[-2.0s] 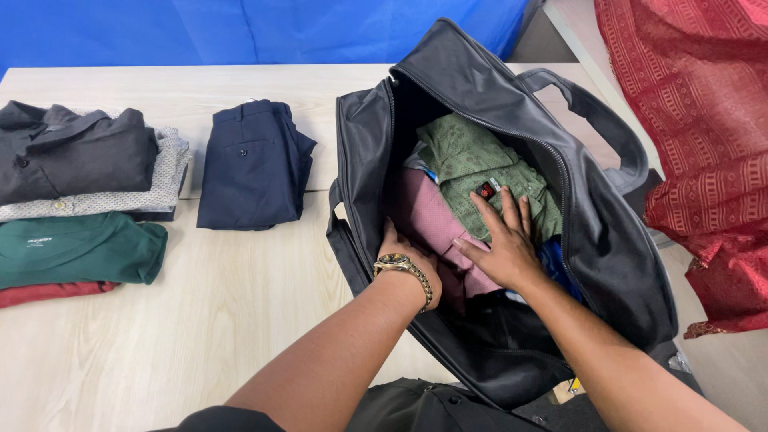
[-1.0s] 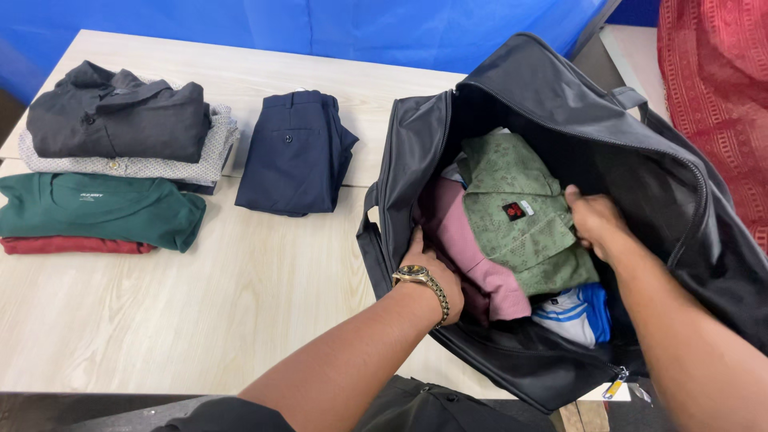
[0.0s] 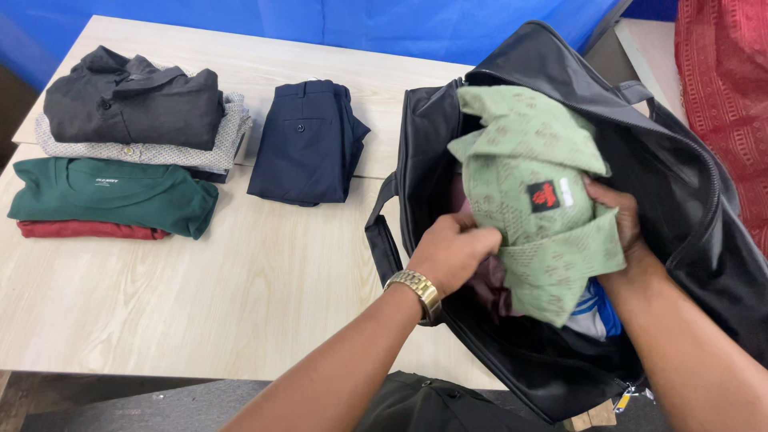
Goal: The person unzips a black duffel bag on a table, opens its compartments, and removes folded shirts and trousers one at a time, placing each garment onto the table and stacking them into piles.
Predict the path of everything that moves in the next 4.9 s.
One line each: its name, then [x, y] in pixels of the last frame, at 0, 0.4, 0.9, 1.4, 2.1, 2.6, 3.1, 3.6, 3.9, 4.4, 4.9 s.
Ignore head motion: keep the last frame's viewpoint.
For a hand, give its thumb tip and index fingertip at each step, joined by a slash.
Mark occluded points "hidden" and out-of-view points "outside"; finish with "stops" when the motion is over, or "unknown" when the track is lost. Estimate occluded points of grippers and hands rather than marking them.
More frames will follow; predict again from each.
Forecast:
green patterned shirt: [534, 202] [457, 199] [363, 196] [266, 178] [275, 250] [231, 220] [159, 45] [171, 73] [155, 83] [157, 99] [157, 99]
left hand: [494, 240]/[489, 239] [423, 190]/[426, 164] [272, 167]/[326, 175] [136, 207]/[246, 207] [229, 274]/[230, 267] [191, 234]/[196, 220] [84, 37]/[80, 25] [105, 66]/[79, 51] [173, 76]/[164, 54] [191, 122]/[185, 91] [174, 129]/[167, 96]
right hand: [587, 183]/[550, 168] [515, 207]/[480, 165] [424, 172]/[399, 162] [342, 169]/[320, 158] [360, 253]/[374, 251] [299, 223]/[304, 222] [241, 54]/[237, 33] [262, 84]/[284, 67] [204, 133]/[205, 83] [211, 187]/[197, 129] [206, 182]/[206, 128]

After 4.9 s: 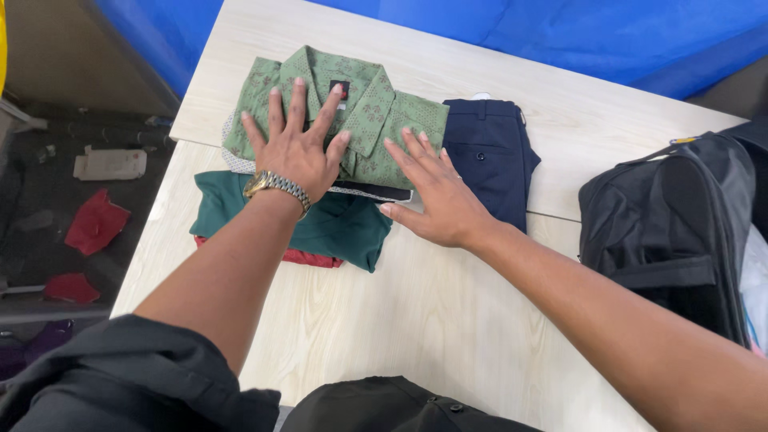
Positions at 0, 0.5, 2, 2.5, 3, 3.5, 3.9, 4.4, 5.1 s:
pink collared shirt: outside outside outside outside outside [753, 340] outside outside outside
black duffel bag: [682, 246] [682, 246] outside outside outside outside outside outside outside
left hand: [346, 136]/[336, 90] [403, 210]/[394, 152] [650, 365]/[634, 349] [668, 384]/[643, 368] [668, 392]/[650, 375] [666, 393]/[654, 374] [697, 390]/[689, 361] [750, 299]/[693, 284] [714, 339]/[710, 303]
right hand: [385, 209]/[389, 142] [513, 253]/[525, 200] [735, 297]/[721, 282] [661, 305]/[699, 283] [665, 311]/[699, 278] [661, 297]/[687, 278] outside/[763, 282] [749, 320]/[743, 279] [732, 297]/[678, 276]

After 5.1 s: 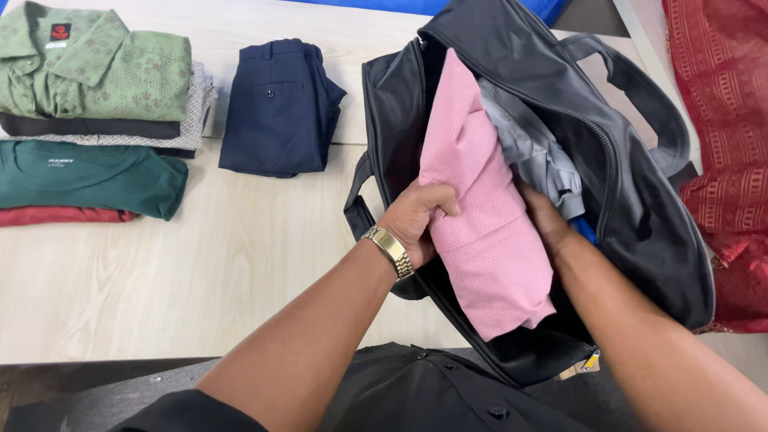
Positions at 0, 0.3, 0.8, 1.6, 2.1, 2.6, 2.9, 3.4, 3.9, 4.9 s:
pink collared shirt: [480, 204] [468, 213] [481, 205] [462, 216] [449, 201] [416, 173] [373, 182] [345, 183] [299, 216] [344, 227]
left hand: [454, 208]/[463, 183] [439, 194]/[461, 185] [457, 181]/[419, 172] [466, 190]/[471, 175] [394, 179]/[436, 157] [383, 161]/[388, 151] [294, 176]/[305, 159] [225, 200]/[218, 181] [257, 200]/[225, 182] [308, 222]/[275, 220]
right hand: [509, 182]/[483, 181] [507, 200]/[464, 197] [509, 195]/[489, 176] [482, 197]/[465, 159] [520, 160]/[458, 169] [512, 131]/[450, 125] [475, 124]/[456, 124] [368, 182]/[363, 172] [342, 247]/[342, 239] [386, 248]/[408, 221]

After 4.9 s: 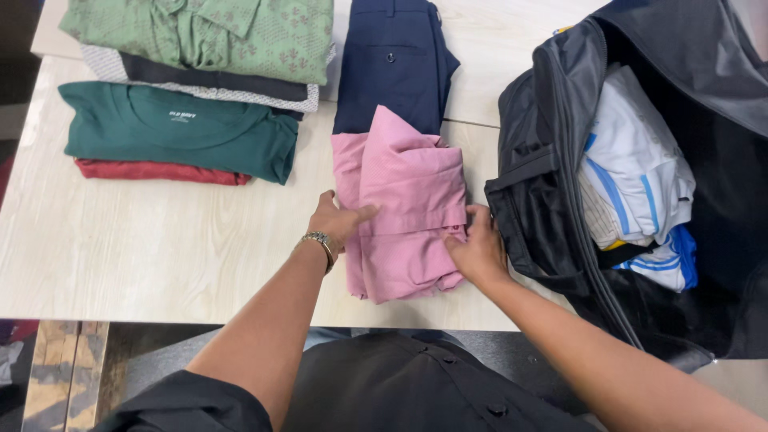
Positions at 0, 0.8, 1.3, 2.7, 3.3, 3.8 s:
pink collared shirt: [402, 210] [400, 191] [388, 220] [380, 226] stops
left hand: [379, 206]/[329, 195] [441, 245]/[446, 215] [320, 226]/[293, 244] [301, 258]/[306, 269] [330, 254]/[300, 229] [321, 209]/[283, 184]
right hand: [449, 238]/[472, 213] [454, 202]/[421, 213] [431, 235]/[441, 252] [465, 229]/[456, 236] [435, 243]/[432, 237] [438, 217]/[469, 191]

